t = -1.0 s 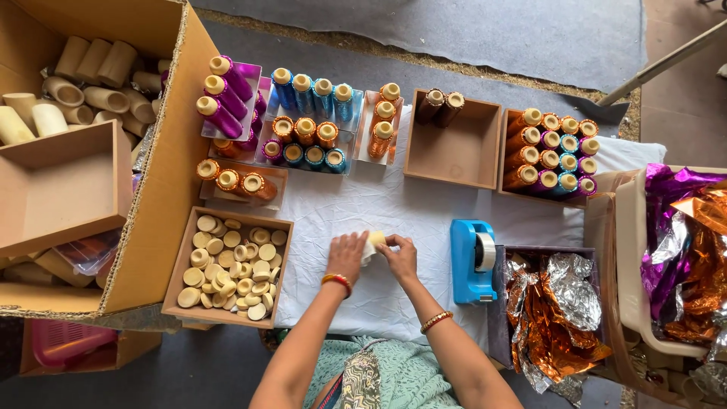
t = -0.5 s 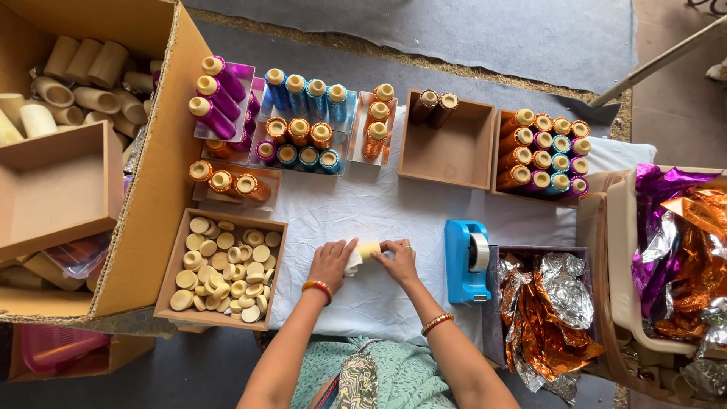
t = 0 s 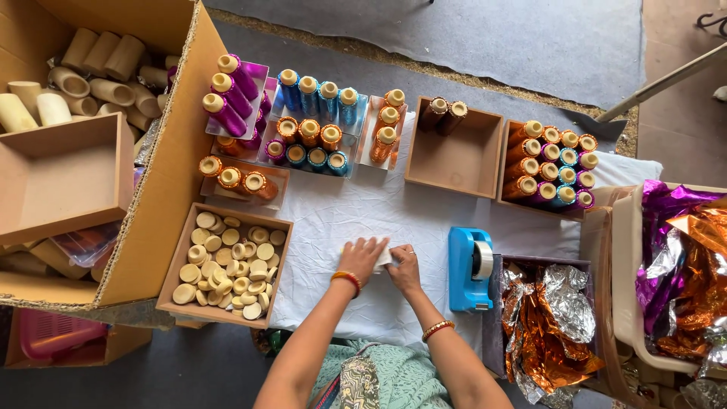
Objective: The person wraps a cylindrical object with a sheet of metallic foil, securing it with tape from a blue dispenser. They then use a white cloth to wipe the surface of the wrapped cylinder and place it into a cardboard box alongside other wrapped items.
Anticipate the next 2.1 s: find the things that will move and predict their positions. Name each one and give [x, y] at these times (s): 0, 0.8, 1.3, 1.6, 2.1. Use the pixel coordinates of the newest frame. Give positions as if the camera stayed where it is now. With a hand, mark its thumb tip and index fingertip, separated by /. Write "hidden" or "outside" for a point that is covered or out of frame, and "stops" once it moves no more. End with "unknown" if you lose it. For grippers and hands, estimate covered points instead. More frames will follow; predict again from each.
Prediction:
cream cylindrical tube: [371, 251] [373, 252] [345, 257] [369, 258] [377, 247]
small white wiping cloth: [383, 258] [363, 261] [384, 262] [353, 268] [371, 259]
left hand: [368, 259]/[384, 236] [352, 261]/[366, 239] [373, 262]/[385, 239] [345, 277]/[360, 248] [380, 267]/[380, 234]

